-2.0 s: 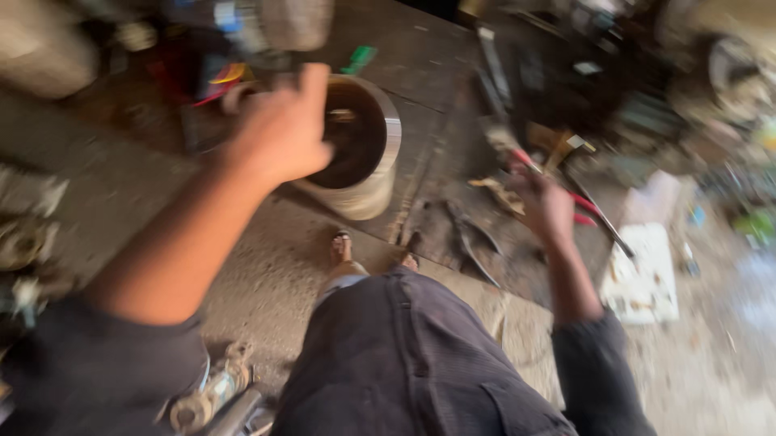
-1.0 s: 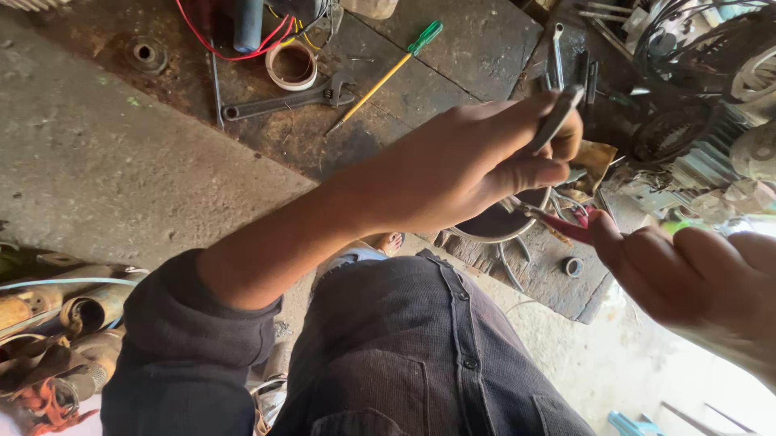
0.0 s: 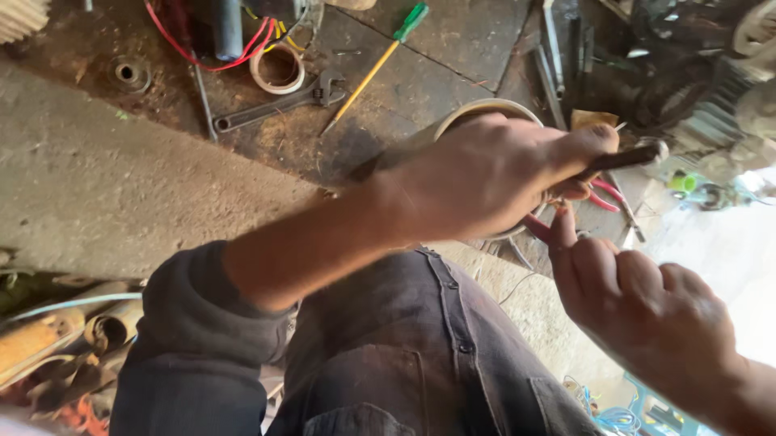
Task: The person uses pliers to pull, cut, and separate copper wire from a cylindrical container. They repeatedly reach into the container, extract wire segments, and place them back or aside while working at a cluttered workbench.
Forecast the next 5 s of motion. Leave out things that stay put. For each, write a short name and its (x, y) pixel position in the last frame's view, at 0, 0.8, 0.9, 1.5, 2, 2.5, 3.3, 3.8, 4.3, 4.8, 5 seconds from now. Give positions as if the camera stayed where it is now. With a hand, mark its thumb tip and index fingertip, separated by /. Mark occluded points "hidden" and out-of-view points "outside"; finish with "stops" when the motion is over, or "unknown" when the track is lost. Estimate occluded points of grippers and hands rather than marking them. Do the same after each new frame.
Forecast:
cylindrical metal motor housing with copper windings: (473, 139) (473, 139) (473, 139) (473, 139) (473, 139) (473, 139) (503, 173) (487, 157) (486, 165) stops
long red-handled cutting pliers: (558, 200) (624, 274) (630, 271) (613, 256) (558, 210) (605, 239) (583, 186) (576, 159) (746, 167) (565, 172) (569, 162)
left hand: (575, 177)/(604, 145) (661, 354)/outside (659, 349)/outside (679, 264)/outside (657, 255)/(614, 96) (675, 245)/(706, 175) (506, 262)/(493, 222) (444, 237)/(454, 191) (429, 233)/(463, 189) (445, 221)/(447, 180) (451, 218)/(442, 184)
right hand: (586, 252)/(570, 208) (569, 264)/(588, 127) (563, 256)/(576, 122) (566, 218)/(570, 113) (552, 211)/(541, 141) (550, 184)/(536, 146) (702, 145)/(654, 138) (636, 124)/(644, 166) outside (619, 135)/(604, 139) (608, 130)/(709, 80)

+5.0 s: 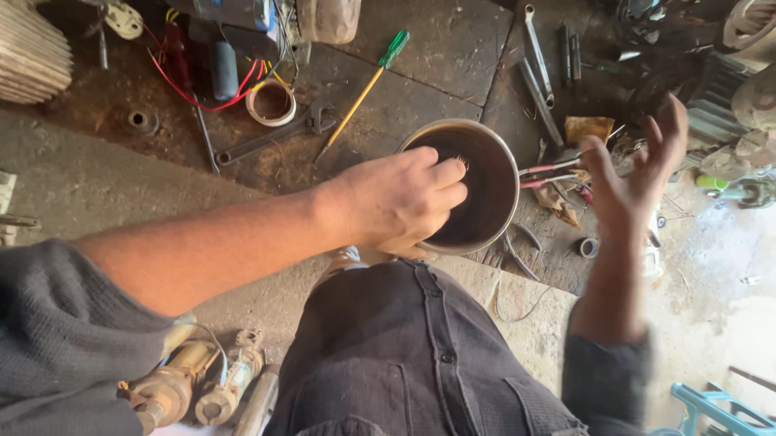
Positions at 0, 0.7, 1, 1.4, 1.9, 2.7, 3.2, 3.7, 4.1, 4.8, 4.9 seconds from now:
cylindrical metal motor housing with copper windings: (458, 188) (457, 198) (454, 201) (456, 205) (447, 205) (445, 201) (448, 194) (452, 191) (464, 197) (452, 180) (451, 178)
long red-handled cutting pliers: (548, 174) (548, 174) (548, 174) (548, 174) (548, 174) (548, 174) (548, 174) (548, 174) (548, 174) (552, 189) (552, 192)
left hand: (426, 239)/(414, 207) (422, 267)/(406, 207) (424, 233)/(411, 205) (430, 270)/(401, 205) (414, 222)/(400, 207) (420, 235)/(393, 208) (414, 223)/(398, 208) (451, 280)/(435, 209) (440, 190)/(491, 97) (436, 175)/(478, 95) (436, 174)/(477, 96)
right hand: (582, 141)/(678, 85) (475, 182)/(425, 86) (465, 186)/(425, 87) (468, 184)/(440, 79) (453, 190)/(419, 100) (450, 194)/(430, 101) (457, 184)/(454, 111) (465, 190)/(458, 103) (570, 174)/(581, 160) (577, 150)/(572, 149) (595, 143)/(575, 148)

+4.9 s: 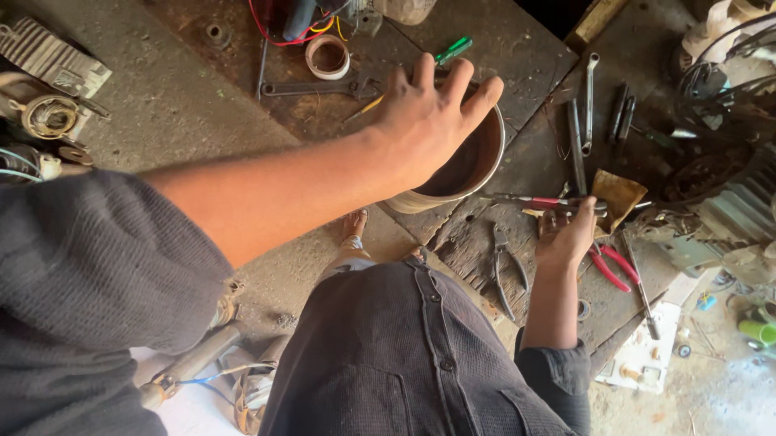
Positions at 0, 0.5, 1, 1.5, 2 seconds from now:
cylindrical metal motor housing with copper windings: (445, 149) (439, 150) (434, 178) stops
long red-handled cutting pliers: (543, 206) (551, 210) (492, 161) (440, 118) (438, 105)
left hand: (434, 145)/(494, 77) (444, 165)/(500, 70) (551, 73)/outside (479, 47)/(484, 13) (463, 78)/(461, 65)
right hand: (607, 181)/(587, 184) (650, 204)/(602, 221) (673, 341)/(609, 316) (555, 262)/(514, 262) (478, 224)/(473, 244)

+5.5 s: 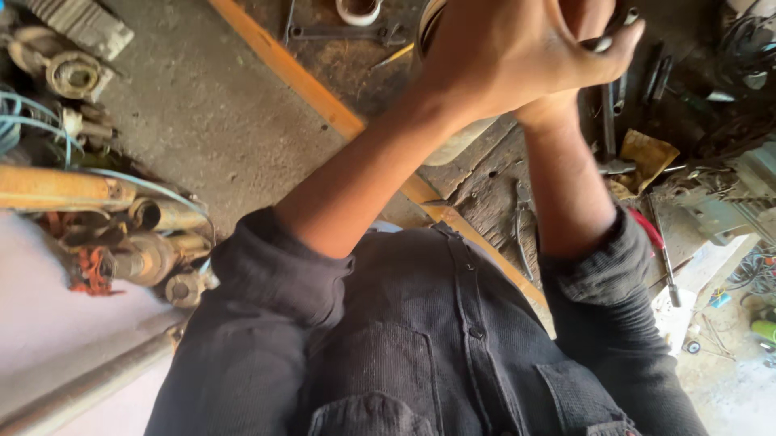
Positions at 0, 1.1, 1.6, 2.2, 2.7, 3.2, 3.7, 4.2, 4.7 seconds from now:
cylindrical metal motor housing with copper windings: (458, 103) (458, 103) (458, 103) (458, 103) (458, 103) (478, 87) (467, 94) (437, 81) (469, 88)
long red-handled cutting pliers: (606, 36) (623, 46) (599, 48) (570, 51) (545, 4) (708, 153) (596, 239) (574, 210) (555, 184)
left hand: (636, 38)/(565, 19) (629, 70)/(565, 63) (639, 52)/(582, 65) (506, 2)/outside (467, 89)/(465, 63) (401, 135)/(427, 88) (407, 132)/(430, 77) (408, 130)/(413, 83) (424, 131)/(414, 83)

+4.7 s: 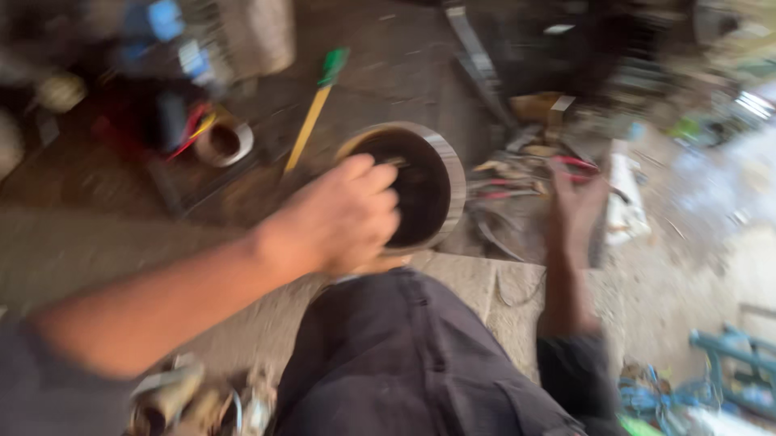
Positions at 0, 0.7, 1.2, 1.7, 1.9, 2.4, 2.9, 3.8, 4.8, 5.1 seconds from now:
cylindrical metal motor housing with copper windings: (398, 189) (392, 202) (387, 204) (379, 207) (380, 203) (396, 191) (411, 191) (405, 185) (388, 178) (388, 178)
long red-handled cutting pliers: (500, 188) (500, 188) (500, 188) (500, 188) (500, 188) (500, 188) (500, 188) (508, 181) (672, 160) (611, 133)
left hand: (399, 268)/(359, 230) (401, 269)/(369, 221) (397, 273)/(374, 219) (385, 242)/(380, 218) (383, 241)/(374, 221) (400, 278)/(384, 225) (388, 199)/(420, 94) (377, 162)/(410, 83) (617, 217)/(657, 170) (550, 200)/(581, 188)
right hand: (549, 148)/(585, 132) (417, 157)/(374, 92) (398, 157)/(358, 100) (391, 168)/(345, 117) (392, 164)/(344, 117) (509, 189)/(531, 103) (493, 221)/(520, 180) (523, 184)/(519, 168) (744, 260)/(733, 263) (737, 240)/(713, 251)

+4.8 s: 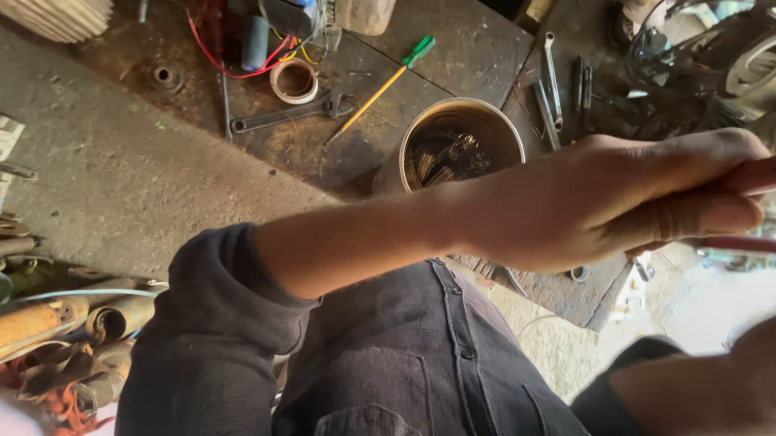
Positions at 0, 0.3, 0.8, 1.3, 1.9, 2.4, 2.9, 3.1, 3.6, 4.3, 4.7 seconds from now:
cylindrical metal motor housing with copper windings: (453, 157) (453, 157) (468, 177) (468, 172) (465, 169) (463, 172) (449, 147) stops
long red-handled cutting pliers: (742, 212) (688, 172) (592, 190) (505, 153) (480, 161) (471, 164) (470, 159) (466, 154) (454, 158) (531, 245) (539, 212)
left hand: (686, 232)/(736, 204) (636, 189)/(657, 198) (495, 207)/(487, 146) (429, 217)/(412, 180) (422, 226)/(424, 180) (420, 230)/(418, 190) (454, 8)/(448, 33) outside/(443, 43) (499, 18)/(457, 84) (561, 221)/(612, 155) (586, 151)/outside
right hand: (773, 336)/(760, 337) (770, 318)/(741, 324) outside/(738, 309) outside/(672, 243) (653, 219)/(583, 222) (587, 225)/(549, 227) (560, 219)/(539, 225) (608, 227)/(550, 256) (551, 238)/(525, 273) (500, 317)/(486, 175) (501, 219)/(503, 94)

